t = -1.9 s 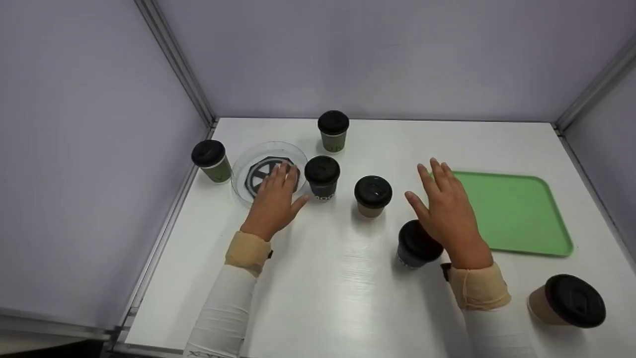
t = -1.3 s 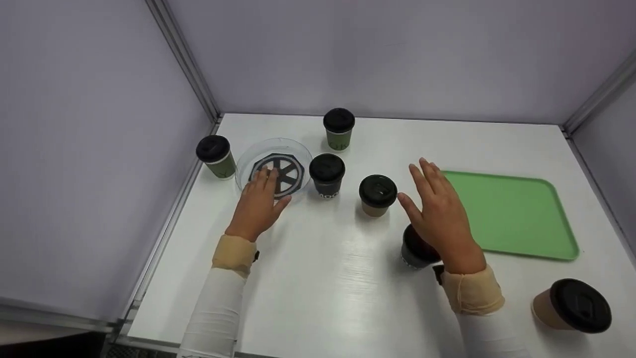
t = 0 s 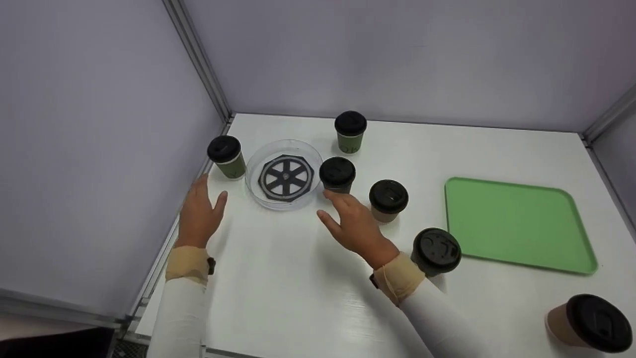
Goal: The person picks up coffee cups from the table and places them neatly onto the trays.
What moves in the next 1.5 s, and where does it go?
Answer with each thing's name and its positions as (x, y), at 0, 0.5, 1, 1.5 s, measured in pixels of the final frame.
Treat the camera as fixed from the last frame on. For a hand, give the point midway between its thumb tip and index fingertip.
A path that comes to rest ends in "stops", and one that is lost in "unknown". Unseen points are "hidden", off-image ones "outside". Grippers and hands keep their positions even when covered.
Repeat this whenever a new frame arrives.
left hand: (218, 182) (210, 169) (213, 166) (223, 153)

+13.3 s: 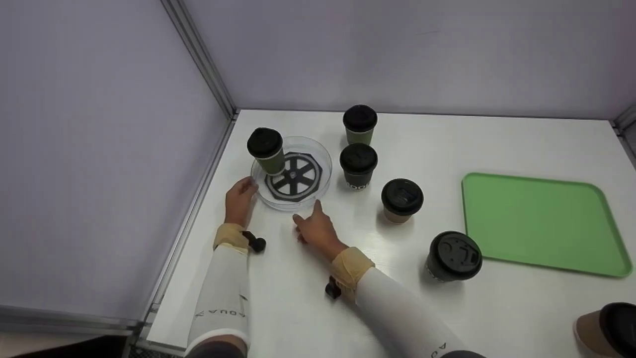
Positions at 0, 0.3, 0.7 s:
right hand: (310, 204) (325, 185) unknown

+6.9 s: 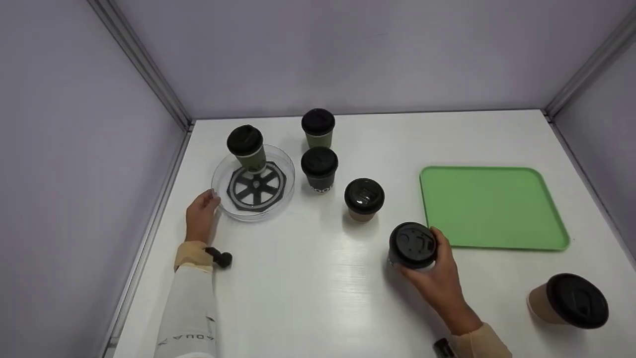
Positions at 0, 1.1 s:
dark grey coffee cup with black lid: (412, 248) (352, 222)
right hand: (414, 245) (352, 218)

